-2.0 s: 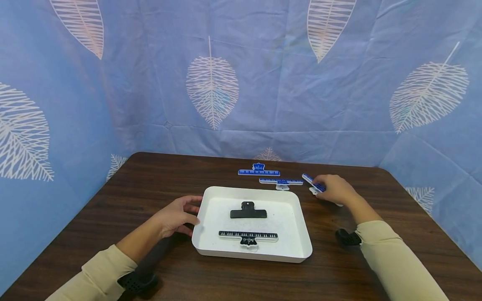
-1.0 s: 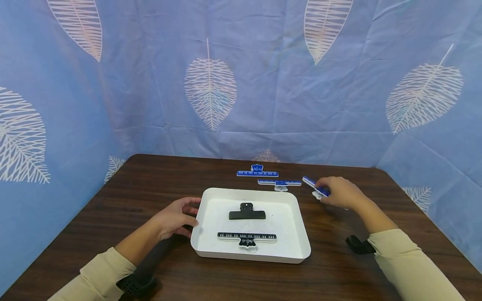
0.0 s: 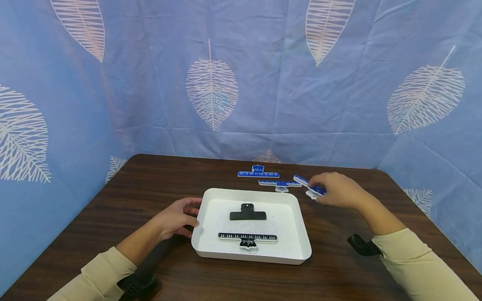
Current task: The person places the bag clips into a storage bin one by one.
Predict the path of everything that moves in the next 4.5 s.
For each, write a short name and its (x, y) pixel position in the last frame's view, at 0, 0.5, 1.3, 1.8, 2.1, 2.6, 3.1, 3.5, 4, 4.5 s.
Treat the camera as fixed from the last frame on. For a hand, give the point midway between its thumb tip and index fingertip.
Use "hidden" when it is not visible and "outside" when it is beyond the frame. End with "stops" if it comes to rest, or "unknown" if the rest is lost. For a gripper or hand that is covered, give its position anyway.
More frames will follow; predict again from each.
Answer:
blue piano-key bag clip: (310, 187) (301, 188) (283, 194) (270, 198) (262, 202) (254, 213) (252, 218) stops
right hand: (318, 194) (308, 194) (287, 200) (274, 205) (266, 209) (257, 220) (256, 227) (256, 227) (262, 225) (270, 214)

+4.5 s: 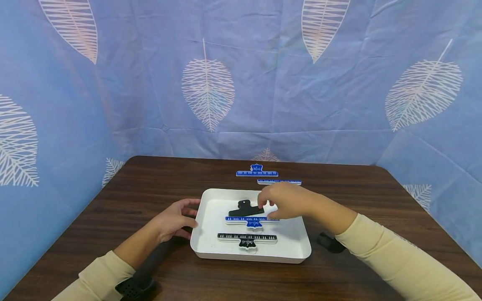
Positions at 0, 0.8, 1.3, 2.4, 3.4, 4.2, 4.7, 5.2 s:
right hand: (269, 214) (284, 193) (288, 191) (294, 183) (286, 185) (285, 187) (287, 188) (290, 188)

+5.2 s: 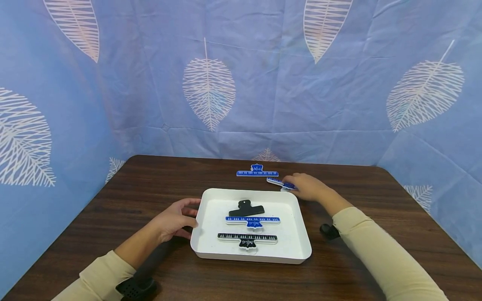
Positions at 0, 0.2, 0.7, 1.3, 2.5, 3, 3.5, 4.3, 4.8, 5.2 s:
blue piano-key bag clip: (285, 185) (286, 185) (292, 183) (300, 185) (298, 187) (293, 190) (286, 192) (267, 196) (253, 201) (246, 207)
right hand: (290, 188) (292, 188) (299, 187) (306, 188) (305, 191) (300, 195) (292, 197) (273, 204) (258, 208) (250, 213)

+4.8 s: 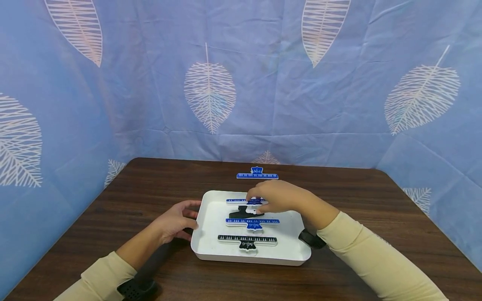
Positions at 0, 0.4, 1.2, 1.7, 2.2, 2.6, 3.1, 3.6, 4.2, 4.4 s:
blue piano-key bag clip: (252, 201) (245, 208) (239, 212) stops
right hand: (257, 209) (249, 214) (242, 217) (242, 219) (247, 215) (257, 205) (269, 192) (277, 183) (280, 180) (281, 181)

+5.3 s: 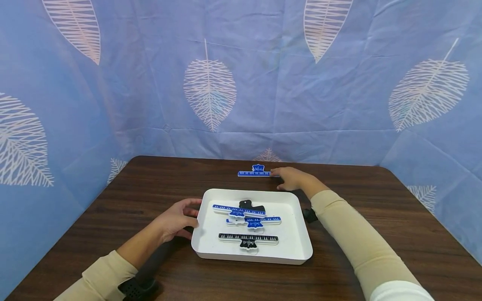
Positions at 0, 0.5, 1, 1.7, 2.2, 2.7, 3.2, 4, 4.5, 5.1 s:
blue piano-key bag clip: (258, 172) (262, 174) (264, 175) (270, 178) (273, 179) (274, 180) (279, 182) (282, 184) (287, 184) (293, 185)
right hand: (278, 181) (282, 183) (279, 182) (284, 185) (286, 181) (282, 180) (284, 181) (286, 183) (291, 182) (298, 182)

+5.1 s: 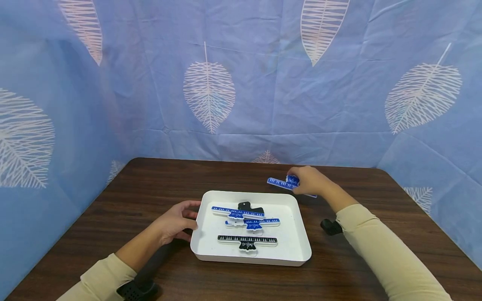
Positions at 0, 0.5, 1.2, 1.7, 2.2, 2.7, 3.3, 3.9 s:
blue piano-key bag clip: (291, 186) (294, 187) (290, 190) (284, 196) (277, 201) (265, 205) (252, 214) (246, 220)
right hand: (296, 183) (299, 184) (293, 187) (287, 193) (279, 199) (267, 204) (254, 214) (249, 219)

